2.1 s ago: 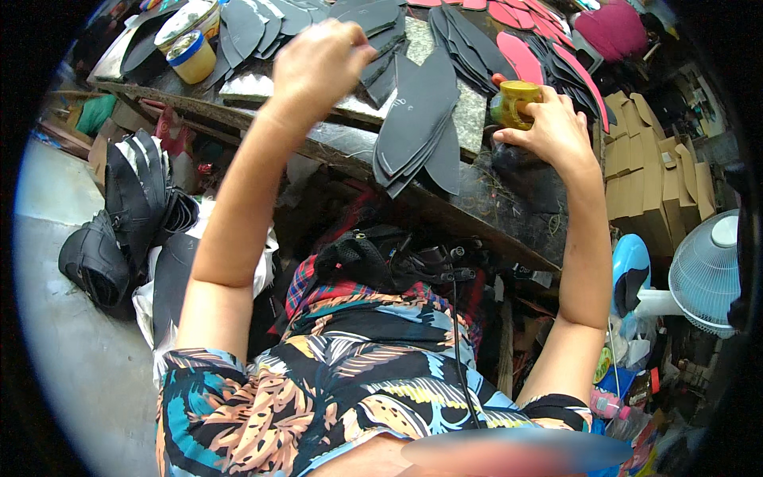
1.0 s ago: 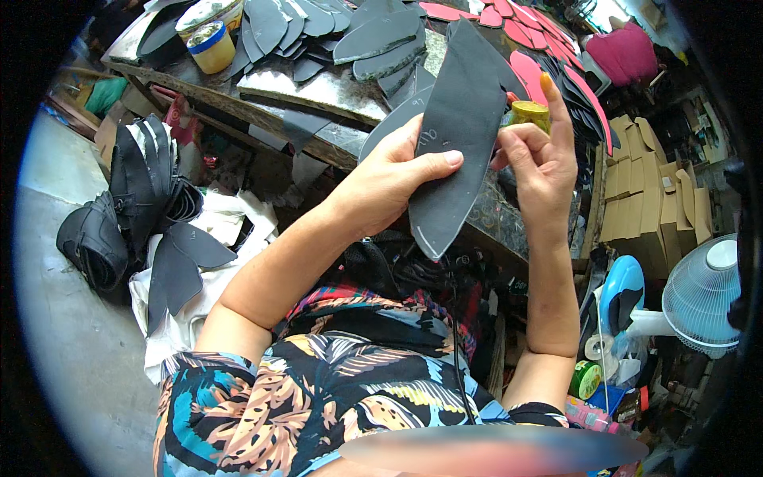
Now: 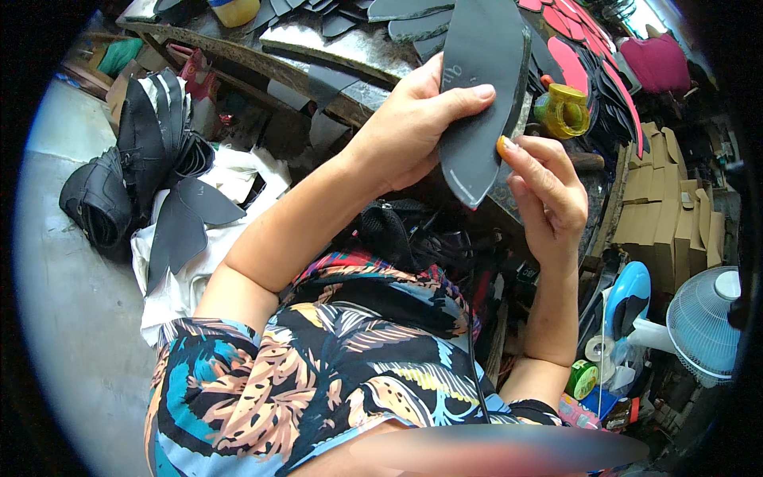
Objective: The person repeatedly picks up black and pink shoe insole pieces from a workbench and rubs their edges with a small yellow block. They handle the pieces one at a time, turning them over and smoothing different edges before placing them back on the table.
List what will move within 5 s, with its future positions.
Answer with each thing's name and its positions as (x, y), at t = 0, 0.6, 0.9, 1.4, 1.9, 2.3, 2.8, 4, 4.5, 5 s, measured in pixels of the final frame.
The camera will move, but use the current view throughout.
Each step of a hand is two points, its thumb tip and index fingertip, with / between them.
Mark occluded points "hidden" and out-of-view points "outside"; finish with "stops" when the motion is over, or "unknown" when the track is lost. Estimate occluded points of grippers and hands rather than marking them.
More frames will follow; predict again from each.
black leaf-shaped shoe piece: (483, 89) (439, 34) outside outside outside outside outside hidden hidden hidden
black leaf-shaped shoe piece: (436, 82) (436, 82) (436, 82) (467, 81) (485, 81) (537, 111) (538, 114) outside outside outside
left hand: (488, 90)/(493, 69) (448, 55)/(452, 33) outside (440, 92)/(407, 69) (464, 85)/(463, 74) (487, 120)/(491, 99) (491, 117)/(497, 88) (424, 10)/outside (407, 11)/(374, 10) (443, 113)/(420, 91)
right hand: (512, 172)/(498, 143) (550, 188)/(535, 159) (597, 179)/(599, 147) (542, 136)/(568, 119) (561, 156)/(581, 144) (557, 129)/(560, 95) (551, 138)/(555, 97) (568, 186)/(554, 151) (571, 140)/(587, 118) (545, 123)/(572, 116)

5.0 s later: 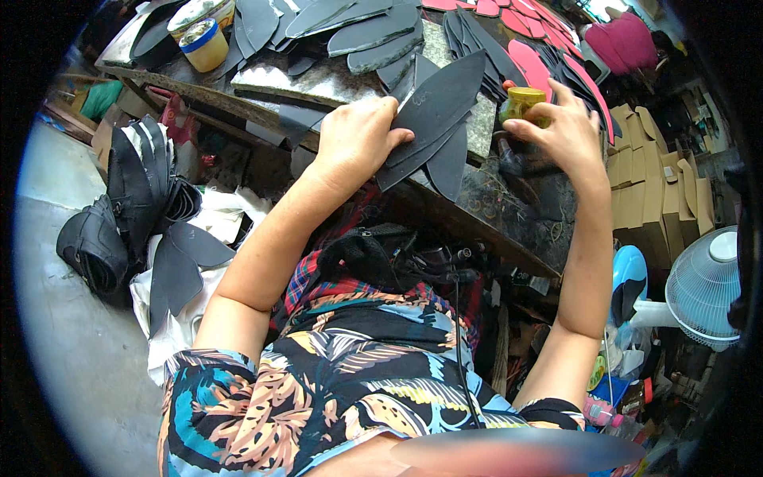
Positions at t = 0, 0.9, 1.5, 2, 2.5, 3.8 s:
black leaf-shaped shoe piece: (435, 110) (455, 131) (458, 134) (450, 116) (415, 89) (357, 12)
black leaf-shaped shoe piece: (411, 161) (411, 161) hidden hidden hidden (439, 115)
left hand: (410, 135)/(386, 117) (457, 155)/(454, 112) (458, 155)/(459, 113) (453, 122)/(453, 87) (426, 95)/(423, 68) (409, 133)/(383, 120)
right hand: (510, 129)/(537, 116) (507, 137)/(528, 81) (514, 137)/(511, 95) (503, 186)/(480, 147) (470, 219)/(438, 196) (506, 134)/(535, 119)

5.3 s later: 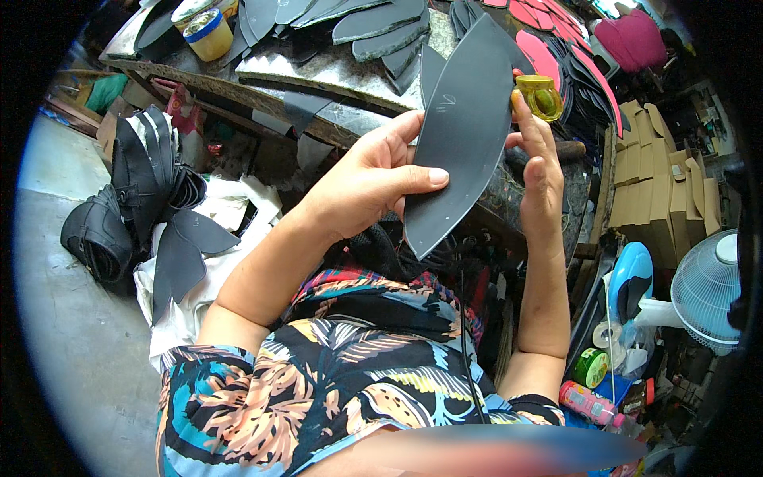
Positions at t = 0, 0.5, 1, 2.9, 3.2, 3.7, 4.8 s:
black leaf-shaped shoe piece: (463, 134) (458, 116) (431, 91) (378, 22) stops
black leaf-shaped shoe piece: hidden hidden hidden (453, 114) (461, 130) (477, 136) (449, 118)
left hand: (445, 179)/(452, 123) (453, 150)/(459, 104) (436, 116)/(432, 82) (454, 132)/(419, 121) (453, 120)/(445, 126) (452, 119)/(444, 102) (453, 131)/(455, 103)
right hand: (544, 161)/(513, 97) (553, 209)/(486, 143) (450, 267)/(455, 179) (554, 147)/(571, 123) (491, 129)/(538, 69) (493, 128)/(545, 74) (507, 131)/(503, 92)

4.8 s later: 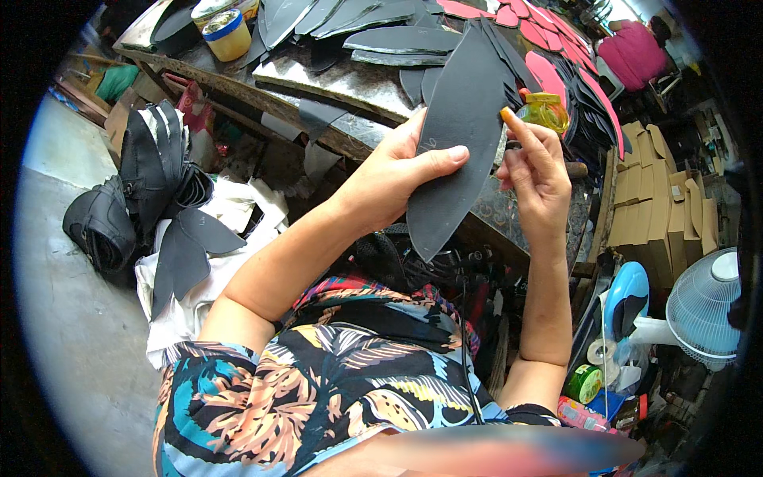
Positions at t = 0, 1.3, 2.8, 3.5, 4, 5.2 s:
black leaf-shaped shoe piece: (460, 137) (439, 103) (405, 40) stops
pink and black shoe piece: hidden hidden hidden hidden (553, 81) (522, 44)
left hand: (465, 150)/(467, 123) (448, 94)/(448, 76) (428, 79)/(422, 46) (418, 72)/(415, 48) (420, 73)/(419, 51) (425, 78)/(426, 61)
right hand: (514, 152)/(513, 114) (486, 216)/(455, 193) (537, 186)/(562, 154) (532, 141)/(552, 124) (596, 105)/(609, 93) (546, 42)/(557, 9)

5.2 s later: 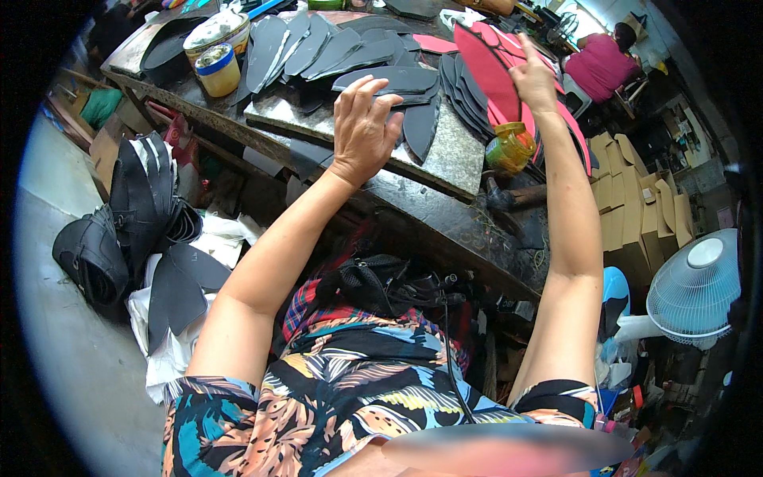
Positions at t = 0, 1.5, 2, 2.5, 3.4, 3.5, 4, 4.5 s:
pink and black shoe piece: (489, 72) (428, 173) (398, 147) (406, 170) (396, 154) (393, 149) (333, 92) (262, 56)
left hand: (398, 115)/(398, 98) (380, 131)/(423, 132) (406, 176)/(412, 154) (407, 196)/(413, 171) (405, 149)/(411, 142) (404, 146)/(410, 139) (339, 126)/(347, 98) (271, 33)/(244, 13)
right hand: (511, 68)/(521, 34) (494, 168)/(530, 111) (464, 162)/(468, 119) (454, 162)/(450, 121) (443, 231)/(420, 205) (442, 234)/(416, 215) (519, 201)/(525, 171) (513, 205)/(522, 177)

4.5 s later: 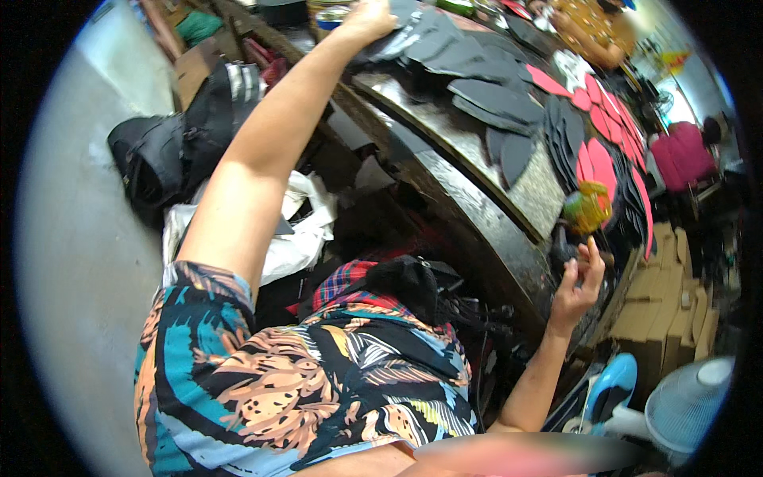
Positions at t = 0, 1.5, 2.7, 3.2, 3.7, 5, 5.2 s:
pink and black shoe piece: hidden hidden (466, 126) (471, 134) (441, 140) (508, 197) (519, 213)
small yellow glue jar: (587, 207) (587, 207) (585, 211) (586, 222) stops
left hand: (401, 15)/outside (512, 146)/(516, 126) (477, 150)/(481, 148) (478, 176)/(482, 166) (445, 169)/(447, 147) (516, 210)/(519, 181) (525, 223)/(531, 194)
right hand: (574, 263)/(591, 239) (581, 129)/(589, 104) (576, 216)/(620, 181) (558, 233)/(611, 212) (559, 263)/(613, 247) (586, 258)/(591, 223) (557, 242)/(572, 194)

